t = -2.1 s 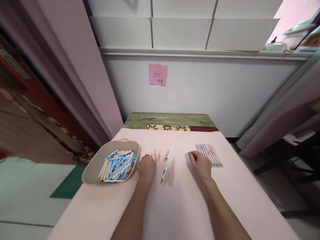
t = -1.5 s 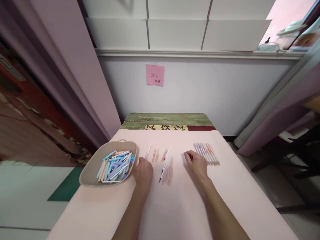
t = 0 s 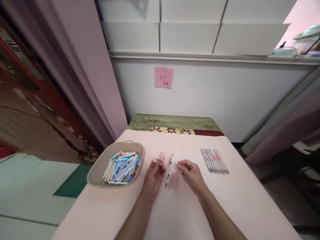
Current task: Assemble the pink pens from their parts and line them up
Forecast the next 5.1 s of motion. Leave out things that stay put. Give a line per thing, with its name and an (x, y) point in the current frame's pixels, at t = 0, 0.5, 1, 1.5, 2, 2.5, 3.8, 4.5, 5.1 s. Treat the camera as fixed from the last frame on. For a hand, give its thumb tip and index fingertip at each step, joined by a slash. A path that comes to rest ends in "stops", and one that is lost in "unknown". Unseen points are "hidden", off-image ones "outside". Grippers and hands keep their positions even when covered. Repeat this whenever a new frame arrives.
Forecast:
white pen refill: (175, 162) (172, 167) (170, 166) (164, 164) (165, 164) (163, 164) (165, 164) (166, 164) hidden
translucent pink pen lower barrel: (174, 180) hidden hidden hidden hidden hidden (181, 162) (179, 164) (172, 166)
right hand: (179, 166)/(178, 167) (179, 168)/(177, 169) (175, 171)/(179, 158) (177, 183)/(183, 183) (179, 178)/(180, 174) (177, 180)/(180, 175) (187, 163)/(186, 161) (184, 165)/(184, 162) (178, 167)/(179, 164)

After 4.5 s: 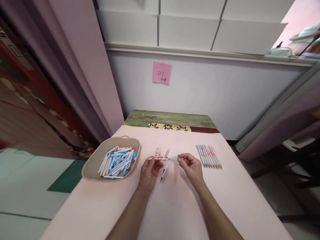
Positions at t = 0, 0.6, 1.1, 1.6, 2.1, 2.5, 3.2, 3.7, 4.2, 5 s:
pink pen upper barrel: (151, 158) (154, 159) (154, 159) (154, 158) (154, 158) (154, 158) (154, 158) (154, 158) (174, 153) (216, 151)
translucent pink pen lower barrel: (174, 159) (168, 160) (167, 161) (167, 161) (168, 162) (167, 162) (167, 163) (165, 162) (182, 159) (220, 161)
right hand: (180, 159)/(179, 157) (173, 162)/(174, 159) (173, 161)/(174, 166) (173, 162)/(173, 167) (170, 164)/(173, 164) (171, 164)/(172, 168) (169, 165)/(172, 165) (171, 165)/(171, 164) (183, 158)/(181, 158) (223, 161)/(222, 162)

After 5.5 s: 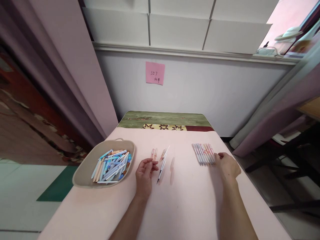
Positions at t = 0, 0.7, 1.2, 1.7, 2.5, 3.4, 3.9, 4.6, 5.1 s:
pink pen upper barrel: (153, 154) (153, 154) (153, 154) (153, 154) (153, 154) (142, 162) (146, 164) stops
white pen refill: hidden hidden (164, 160) (168, 161) (181, 151) (168, 162) (166, 166) (159, 167) (155, 165)
left hand: (153, 163)/(152, 161) (156, 166)/(157, 168) (163, 168)/(160, 170) (163, 168)/(163, 169) (152, 160)/(153, 158) (146, 166)/(145, 166) (150, 165)/(150, 165) (152, 166)/(152, 165) (147, 165)/(148, 163)
right hand: (216, 154)/(218, 155) (176, 168)/(180, 173) (177, 163)/(179, 168) (175, 163)/(177, 168) (177, 156)/(178, 159) (173, 163)/(173, 168) (173, 167)/(174, 171) (165, 170)/(163, 169) (184, 156)/(182, 156)

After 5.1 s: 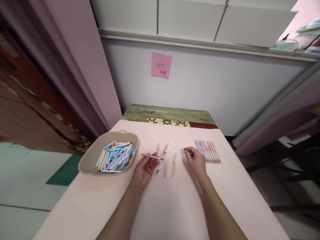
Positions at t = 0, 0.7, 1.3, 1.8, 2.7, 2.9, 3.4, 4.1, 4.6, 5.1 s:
translucent pink pen lower barrel: hidden (172, 159) (173, 158) (172, 160) (163, 160) (162, 161) stops
right hand: (186, 151)/(184, 151) (174, 158)/(174, 157) (182, 161)/(178, 160) (183, 162)/(177, 161) (169, 163)/(168, 160) (167, 163)/(167, 161) (166, 163)/(167, 163) (166, 161)/(167, 166) (164, 163)/(166, 162) (163, 164)/(165, 163)

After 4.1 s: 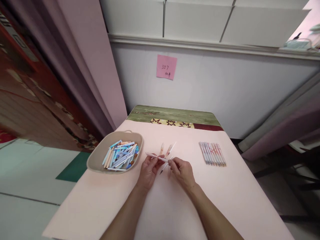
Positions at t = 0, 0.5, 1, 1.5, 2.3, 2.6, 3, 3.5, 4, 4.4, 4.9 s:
pink pen upper barrel: (152, 155) (152, 154) (153, 155) (153, 155) (155, 155) (174, 145) (199, 146) stops
translucent pink pen lower barrel: (166, 161) (166, 161) (166, 162) (165, 162) (166, 163) (180, 155) (201, 154) (202, 155) stops
white pen refill: (165, 167) (165, 167) (165, 167) (165, 167) (165, 167) (165, 167) (165, 167) (165, 167) (170, 162) (170, 161) (186, 153)
left hand: (158, 158)/(156, 157) (158, 158)/(157, 157) (159, 158)/(157, 158) (159, 158)/(158, 157) (160, 159)/(157, 157) (159, 158)/(158, 156) (159, 158)/(158, 156) (160, 160)/(158, 158) (164, 166)/(165, 167) (162, 165)/(163, 167) (168, 167)/(168, 168)
right hand: (170, 162)/(171, 167) (168, 163)/(170, 163) (167, 164)/(169, 164) (168, 164)/(169, 165) (167, 166)/(167, 165) (183, 157)/(183, 157) (203, 154)/(204, 157) (200, 152)/(201, 155) (182, 159)/(182, 162) (178, 159)/(178, 163) (191, 149)/(186, 152)

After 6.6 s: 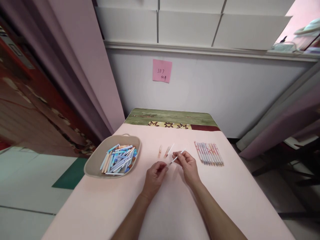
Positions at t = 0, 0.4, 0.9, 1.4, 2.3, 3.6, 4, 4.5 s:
white pen refill: (175, 159) (166, 155) (154, 158) (152, 157) (182, 167) hidden hidden hidden
translucent pink pen lower barrel: (164, 168) (161, 165) (155, 165) (153, 164) (175, 178) (156, 225) outside outside
pink pen upper barrel: (160, 151) (160, 151) (160, 151) (168, 152) (197, 154) (170, 181) (165, 205) (166, 214)
left hand: (167, 169)/(167, 168) (163, 166)/(163, 165) (157, 164)/(155, 162) (155, 164)/(153, 161) (176, 181)/(177, 179) (161, 220)/(168, 212) outside/(164, 235) outside
right hand: (179, 154)/(177, 156) (174, 158)/(171, 154) (171, 154)/(171, 157) unknown

